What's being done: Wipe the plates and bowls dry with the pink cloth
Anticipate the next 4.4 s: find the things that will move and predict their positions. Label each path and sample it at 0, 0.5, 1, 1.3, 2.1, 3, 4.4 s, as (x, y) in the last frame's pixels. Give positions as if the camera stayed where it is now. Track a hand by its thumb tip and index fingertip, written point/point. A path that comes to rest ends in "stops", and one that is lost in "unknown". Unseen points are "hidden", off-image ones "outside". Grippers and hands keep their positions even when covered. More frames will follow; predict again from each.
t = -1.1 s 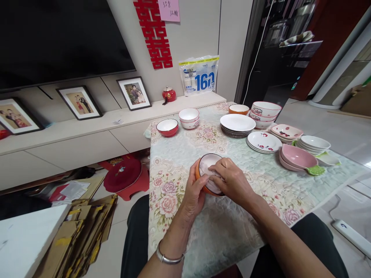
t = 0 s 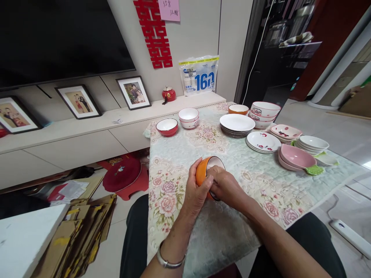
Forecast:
pink cloth: (213, 193) (213, 194) (213, 193) (211, 192) (211, 181) (209, 189) (210, 196)
left hand: (210, 175)/(202, 159) (208, 173)/(203, 160) (207, 172)/(202, 159) (206, 171)/(200, 158) (205, 172)/(196, 158) (202, 170)/(196, 158) (199, 168)/(197, 160)
right hand: (210, 181)/(208, 184) (210, 189)/(206, 190) (210, 183)/(206, 184) (206, 182)/(205, 183) (204, 177)/(204, 181) (207, 179)/(201, 180) (216, 197)/(209, 195)

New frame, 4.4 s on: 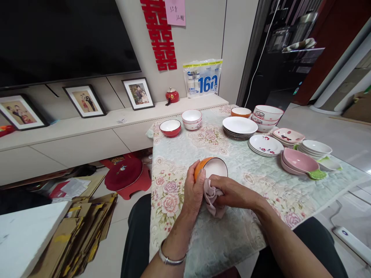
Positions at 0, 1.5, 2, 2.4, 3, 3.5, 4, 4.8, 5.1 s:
orange bowl with white interior: (211, 174) (214, 175) (214, 175) (214, 176) (214, 176) (214, 174) (212, 175) (212, 162) (210, 155)
pink cloth: (213, 198) (214, 198) (215, 200) (216, 200) (215, 199) (212, 190) (214, 175) (211, 176) (208, 171)
left hand: (202, 169)/(200, 161) (209, 174)/(202, 162) (211, 175)/(203, 162) (211, 176)/(203, 162) (210, 175)/(203, 162) (210, 172)/(202, 161) (208, 171)/(200, 161) (204, 158)/(201, 153) (202, 151)/(199, 147)
right hand: (219, 199)/(211, 196) (213, 199)/(206, 192) (213, 199)/(208, 193) (214, 199)/(209, 193) (212, 198)/(208, 194) (211, 181)/(207, 183) (212, 178)/(208, 180) (215, 174)/(206, 167) (206, 162)/(202, 162)

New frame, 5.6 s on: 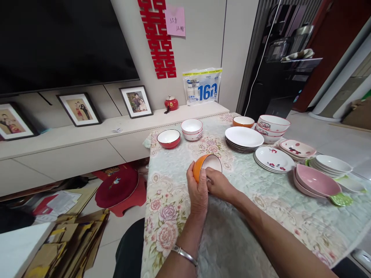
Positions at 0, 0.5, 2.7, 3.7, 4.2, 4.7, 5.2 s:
pink cloth: (207, 189) (203, 186) (210, 178) (211, 186) (213, 182) (212, 183) (214, 180)
left hand: (201, 168)/(194, 162) (194, 166)/(191, 162) (203, 165)/(198, 161) (202, 166)/(198, 161) (201, 165)/(199, 160) (205, 167)/(202, 160) (204, 167)/(203, 159)
right hand: (205, 179)/(201, 181) (208, 193)/(203, 192) (209, 187)/(208, 186) (208, 191)/(206, 187) (208, 181)/(201, 178) (215, 180)/(207, 176) (207, 176)/(201, 170)

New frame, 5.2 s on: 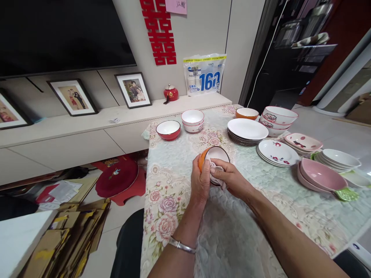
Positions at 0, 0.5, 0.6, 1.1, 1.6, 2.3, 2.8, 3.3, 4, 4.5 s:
right hand: (209, 169)/(202, 162) (207, 176)/(205, 180) (207, 175)/(206, 179) (207, 174)/(206, 178) (207, 174)/(204, 176) (207, 173)/(204, 176) (209, 178)/(208, 182) (207, 176)/(206, 179) (215, 174)/(210, 176) (207, 178)/(204, 180)

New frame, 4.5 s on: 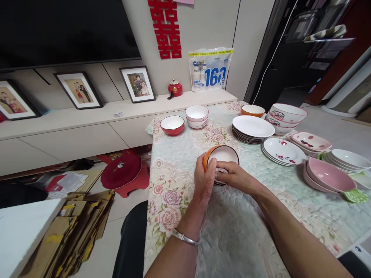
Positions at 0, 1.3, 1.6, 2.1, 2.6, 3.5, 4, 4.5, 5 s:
orange bowl with white interior: (221, 163) (221, 163) (220, 163) (220, 162) (220, 162) (221, 162) (215, 161) (212, 160) (214, 158)
pink cloth: (220, 172) (218, 173) (217, 173) (217, 173) (218, 173) (219, 174) (215, 179) (213, 180) (218, 173)
left hand: (213, 158)/(209, 153) (210, 158)/(209, 154) (209, 158)/(210, 154) (210, 160)/(210, 155) (211, 162)/(210, 155) (211, 162)/(209, 153) (206, 157)/(203, 154) (201, 155)/(200, 154) (209, 157)/(202, 150)
right hand: (211, 174)/(207, 176) (213, 174)/(212, 173) (212, 173)/(211, 173) (213, 173)/(212, 173) (213, 173)/(213, 173) (213, 173)/(213, 175) (212, 177)/(208, 180) (214, 184)/(200, 178) (210, 175)/(208, 174)

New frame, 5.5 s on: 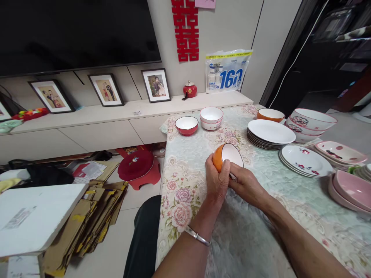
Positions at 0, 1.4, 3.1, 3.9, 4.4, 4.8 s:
orange bowl with white interior: (228, 161) (228, 162) (225, 162) (222, 164) (228, 173) (238, 184)
pink cloth: (232, 176) hidden (223, 171) (223, 164) (237, 148) (228, 161)
left hand: (226, 160)/(216, 153) (219, 159)/(210, 153) (216, 160)/(210, 155) (214, 161)/(208, 155) (221, 165)/(217, 156) (234, 172)/(227, 158)

